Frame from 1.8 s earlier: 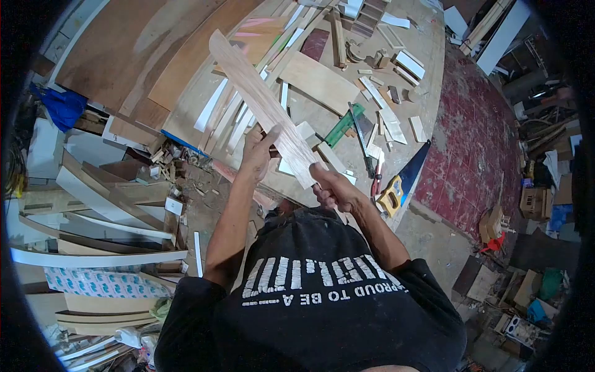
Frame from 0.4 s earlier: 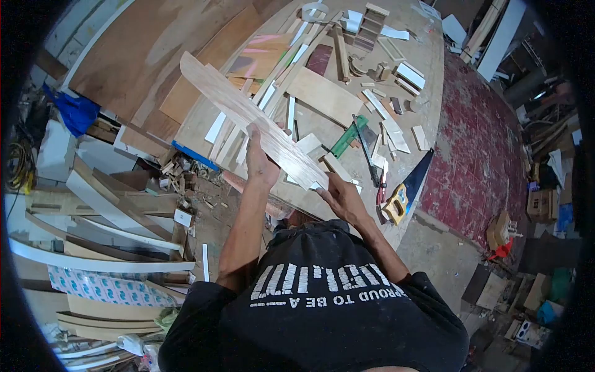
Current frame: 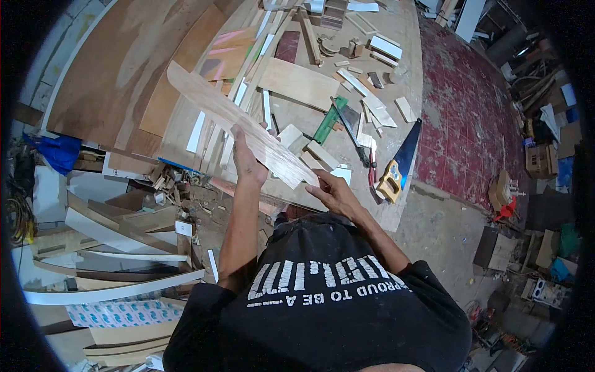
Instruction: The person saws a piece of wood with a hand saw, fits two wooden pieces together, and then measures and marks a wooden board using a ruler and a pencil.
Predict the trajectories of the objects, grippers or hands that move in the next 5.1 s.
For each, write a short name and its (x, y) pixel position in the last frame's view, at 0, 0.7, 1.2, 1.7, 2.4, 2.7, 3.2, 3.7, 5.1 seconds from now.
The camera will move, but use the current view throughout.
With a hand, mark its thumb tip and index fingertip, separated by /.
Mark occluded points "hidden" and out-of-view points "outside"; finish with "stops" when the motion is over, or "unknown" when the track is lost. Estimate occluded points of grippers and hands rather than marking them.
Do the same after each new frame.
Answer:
knife-shaped wooden piece: (242, 128) (216, 172) (222, 188) (204, 161) (201, 141) (200, 143) (204, 140) (199, 131) (210, 135)
flat pale wooden block: (289, 136) (289, 136) (270, 146) (233, 169) (246, 153) (249, 155) (255, 167) (256, 169) (279, 176)
left hand: (234, 128)/(255, 122) (212, 164)/(215, 160) (223, 188)/(212, 175) (214, 164)/(215, 155) (245, 154)/(224, 142) (242, 154)/(220, 142) (243, 159)/(225, 146) (216, 159)/(228, 145) (246, 161)/(240, 155)
right hand: (309, 187)/(313, 178) (326, 176)/(329, 167) (290, 148)/(274, 136) (264, 190)/(250, 169) (273, 174)/(277, 141) (269, 176)/(280, 145) (272, 192)/(276, 158) (274, 193)/(278, 167) (287, 199)/(295, 169)

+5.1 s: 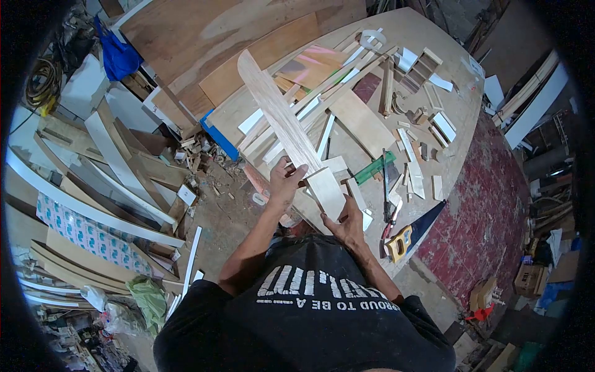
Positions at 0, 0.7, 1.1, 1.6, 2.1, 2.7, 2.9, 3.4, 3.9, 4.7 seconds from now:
knife-shaped wooden piece: (285, 126) (291, 130) (295, 126) (300, 115) (301, 104) (312, 163) (313, 179) (309, 181) (340, 176) (389, 119)
flat pale wooden block: (327, 193) (337, 187) (347, 192) (347, 184) stops
left hand: (306, 166)/(301, 158) (297, 154)/(295, 143) (294, 150)/(292, 138) (299, 149)/(300, 133) (287, 127)/(296, 117) (270, 124)/(278, 117) (254, 132)/(271, 131) (294, 164)/(282, 151) (301, 148)/(302, 150) (325, 178)/(321, 158)
right hand: (323, 216)/(340, 193) (331, 209)/(347, 191) (342, 206)/(355, 200) (347, 185)/(362, 172) (331, 187)/(332, 162) (349, 235)/(356, 207) (346, 239)/(358, 213) (346, 244)/(347, 224) (361, 233)/(372, 245) (384, 161)/(389, 172)

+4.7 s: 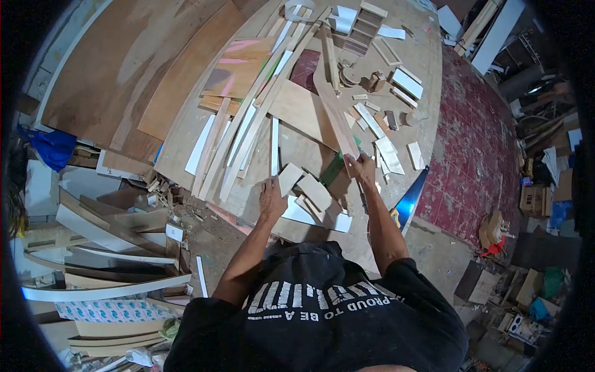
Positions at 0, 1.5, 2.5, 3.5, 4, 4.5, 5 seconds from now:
knife-shaped wooden piece: (337, 116) (337, 132) stops
flat pale wooden block: (314, 191) (316, 193) (299, 198) (304, 203) (306, 200) stops
pale wooden block with ridge: (311, 208) (311, 208) (290, 205) (294, 204) (297, 203) stops
rectangular wooden block: (289, 178) (284, 188) stops
left hand: (287, 196)/(276, 176) (282, 202)/(273, 201) (295, 213)/(293, 211) (296, 204)/(293, 192) (300, 205)/(295, 184) (298, 206)/(295, 185) (304, 206)/(301, 188)
right hand: (346, 156)/(356, 165) (317, 214)/(325, 204) (296, 225)/(303, 207) (304, 228)/(308, 208) (308, 222)/(311, 204) (309, 222)/(311, 207) (309, 223)/(317, 206)

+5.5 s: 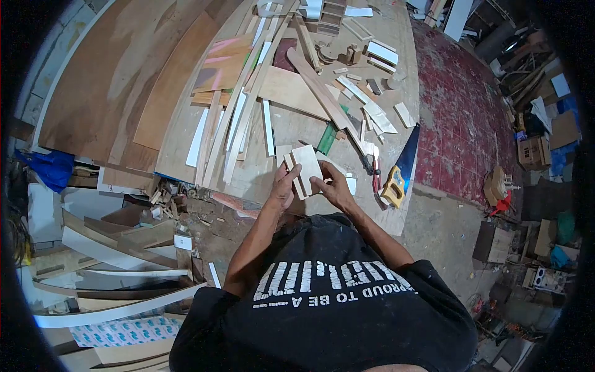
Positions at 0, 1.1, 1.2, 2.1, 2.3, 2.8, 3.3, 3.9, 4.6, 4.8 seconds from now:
flat pale wooden block: (309, 169) (306, 175) (306, 175) (309, 173) (309, 173) (306, 176) (306, 180) (304, 183) (311, 178) (312, 179)
pale wooden block with ridge: (296, 177) (290, 180) (290, 180) (291, 177) (290, 177) (289, 181) (283, 187) (287, 189) (294, 182) (295, 182)
left hand: (299, 164)/(299, 155) (293, 174)/(296, 159) (292, 174)/(296, 158) (298, 172)/(300, 159) (297, 173)/(297, 158) (293, 172)/(295, 162) (283, 179)/(285, 170) (284, 179)/(289, 175) (294, 173)/(298, 172) (296, 173)/(300, 171)
right hand: (312, 179)/(317, 162) (311, 185)/(301, 173) (310, 184)/(305, 169) (315, 175)/(315, 163) (314, 176)/(314, 165) (313, 178)/(313, 166) (312, 182)/(312, 172) (309, 185)/(310, 174) (316, 181)/(317, 169) (317, 181)/(317, 168)

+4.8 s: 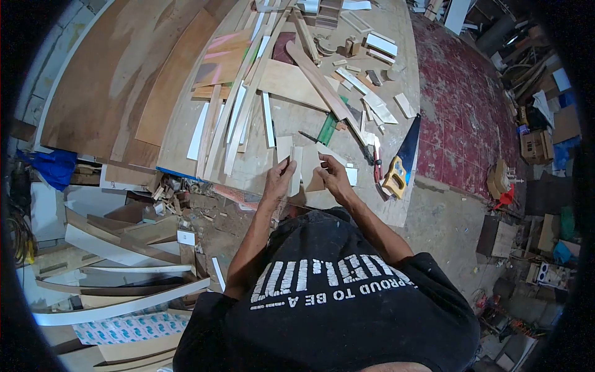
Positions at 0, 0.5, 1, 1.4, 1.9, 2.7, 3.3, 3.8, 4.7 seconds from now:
knife-shaped wooden piece: (324, 90) (324, 90) (324, 90) (324, 90) (324, 90) (324, 90) (324, 90) (321, 90) (327, 110)
flat pale wooden block: (312, 168) (312, 169) (311, 170) (309, 170) (305, 174) (320, 149) (331, 135) (335, 141) (335, 141)
pale wooden block with ridge: (295, 171) (294, 172) (295, 173) (288, 177) (293, 178) (312, 154) (326, 156) stops
long thin wooden strip: (255, 86) (255, 86) (255, 86) (255, 86) (255, 86) (255, 86) (242, 74) stops
left hand: (295, 161)/(299, 160) (294, 164)/(297, 162) (293, 165)/(296, 162) (282, 167)/(288, 165) (291, 170)/(298, 165) (286, 155)/(274, 144) (211, 140)/(200, 135) (246, 141)/(234, 125) (272, 128)/(262, 119)
right hand: (317, 170)/(317, 157) (316, 171)/(315, 160) (315, 172)/(315, 161) (316, 170)/(315, 162) (309, 176)/(305, 169) (315, 165)/(323, 143) (331, 145)/(340, 127) (347, 129)/(354, 119) (357, 154)/(363, 148)

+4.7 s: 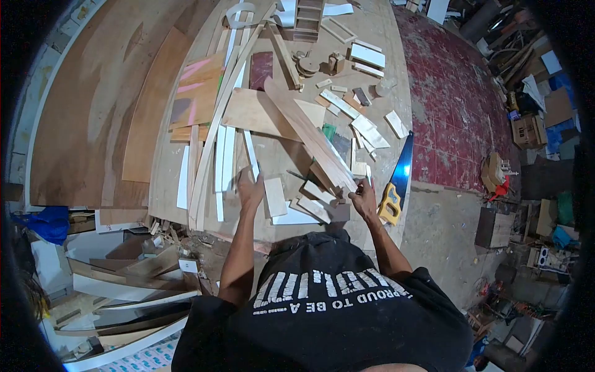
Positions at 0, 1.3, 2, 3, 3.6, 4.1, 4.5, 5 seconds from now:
knife-shaped wooden piece: (314, 141) (249, 182) (248, 133) (265, 148) (270, 156) (276, 151) (268, 146) (271, 149)
flat pale wooden block: (324, 177) (301, 171) (284, 183) (319, 201) (313, 200) (301, 185) (293, 182) (299, 190)
left hand: (258, 175)/(246, 165) (237, 200)/(263, 185) (259, 190)/(281, 172) (262, 189)/(276, 165) (259, 200)/(293, 178) (279, 206)/(301, 192) (279, 216)/(298, 198) (275, 224)/(295, 204)
right hand: (350, 194)/(355, 186) (308, 202)/(310, 179) (287, 220)/(299, 194) (322, 230)/(330, 219) (314, 232)/(323, 217) (303, 226)/(316, 206) (294, 229)/(311, 207) (296, 235)/(315, 216)

